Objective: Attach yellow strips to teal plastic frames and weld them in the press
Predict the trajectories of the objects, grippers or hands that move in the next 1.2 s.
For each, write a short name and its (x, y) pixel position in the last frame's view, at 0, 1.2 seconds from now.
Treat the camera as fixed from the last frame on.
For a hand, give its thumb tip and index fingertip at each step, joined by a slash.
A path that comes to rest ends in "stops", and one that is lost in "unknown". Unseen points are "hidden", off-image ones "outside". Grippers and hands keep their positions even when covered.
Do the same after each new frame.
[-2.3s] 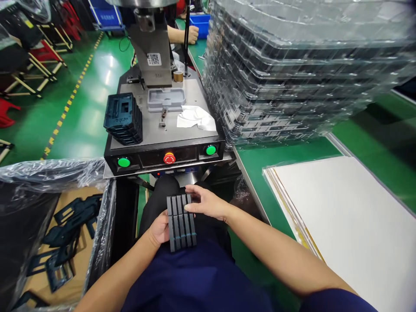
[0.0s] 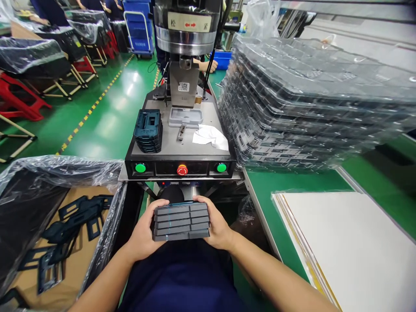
stack of teal plastic frames: (181, 221) (184, 235)
left hand: (170, 232)/(165, 203) (176, 263)/(175, 214)
right hand: (196, 229)/(197, 199) (192, 239)/(186, 219)

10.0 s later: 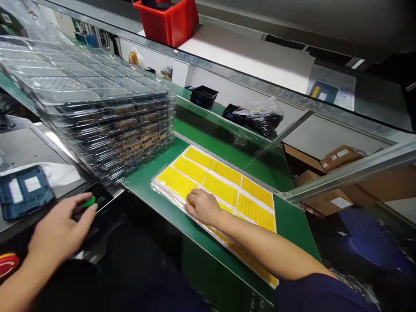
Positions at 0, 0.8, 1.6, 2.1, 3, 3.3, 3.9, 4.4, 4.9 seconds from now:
clear film with yellow strips: (177, 182) (173, 181) (172, 182) (174, 182) (193, 171) (195, 172) (205, 172) (202, 168) (203, 168)
right hand: (186, 204)/(189, 203) (178, 197)/(182, 201) (180, 200)/(183, 203) (186, 195)/(186, 196) (211, 164)/(209, 167) (215, 168)/(214, 172) (219, 165)/(217, 169) (223, 161)/(221, 165) (225, 161)/(224, 165)

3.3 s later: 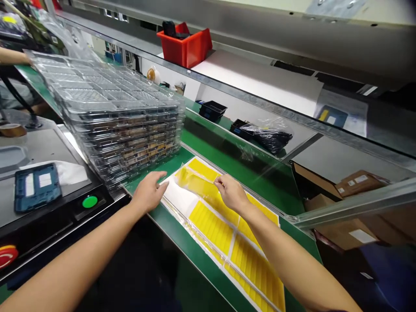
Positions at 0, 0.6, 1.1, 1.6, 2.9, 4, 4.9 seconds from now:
clear film with yellow strips: (197, 184) (207, 184) (203, 180) (205, 181) (195, 186) (195, 180) (194, 179)
single yellow strip: hidden hidden hidden hidden (188, 213) (180, 226) (180, 226)
left hand: (167, 183)/(166, 176) (196, 168)/(195, 170) (193, 161)/(192, 164) (194, 161)/(193, 165) (199, 165)/(194, 171) (199, 188)/(195, 180) (193, 187)/(194, 187)
right hand: (217, 182)/(215, 186) (221, 180)/(219, 184) (225, 176)/(223, 179) (228, 176)/(226, 180) (213, 192)/(213, 182) (200, 181)/(200, 186) (198, 177)/(198, 182)

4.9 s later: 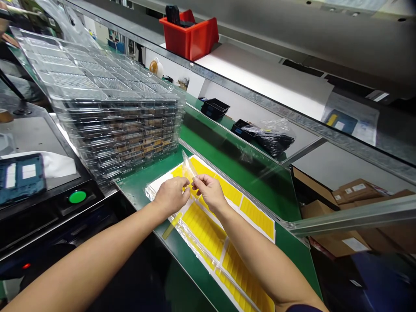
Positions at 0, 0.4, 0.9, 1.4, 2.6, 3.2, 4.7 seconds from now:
clear film with yellow strips: (189, 179) (188, 178) (195, 181) (203, 182) (203, 183) (261, 171) (131, 251)
clear film with yellow strips: (204, 231) (204, 231) (204, 231) (204, 231) (204, 231) (204, 231) (196, 221)
single yellow strip: (170, 229) (170, 229) (170, 229) (170, 229) (170, 229) (176, 215) (178, 193)
left hand: (188, 188)/(189, 187) (185, 186)/(189, 181) (176, 177)/(177, 174) (182, 182)/(185, 176) (176, 175)/(179, 180) (185, 217)/(177, 210) (142, 249)/(134, 262)
right hand: (193, 178)/(193, 182) (189, 186)/(189, 185) (215, 180)/(212, 182) (226, 186)/(225, 189) (229, 181)/(225, 182) (260, 169)/(258, 171) (190, 236)/(193, 231)

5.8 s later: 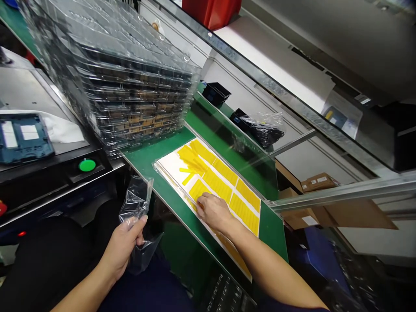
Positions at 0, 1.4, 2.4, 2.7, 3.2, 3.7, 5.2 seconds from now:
clear film with yellow strips: (138, 223) (170, 214) (211, 161) (223, 161) (229, 165) (229, 155) (155, 218)
clear film with yellow strips: (202, 195) (210, 199) (223, 186) (218, 183) (225, 184) (227, 178) (161, 228)
left hand: (147, 216)/(138, 234) (182, 204)/(180, 210) (213, 172)/(208, 164) (214, 170)/(208, 174) (219, 172)/(214, 174) (215, 163)/(214, 163) (166, 201)/(156, 191)
right hand: (198, 204)/(200, 208) (213, 195)/(211, 199) (231, 180)/(227, 182) (228, 185)/(225, 184) (236, 176)/(231, 179) (245, 170)/(239, 173) (212, 172)/(210, 169)

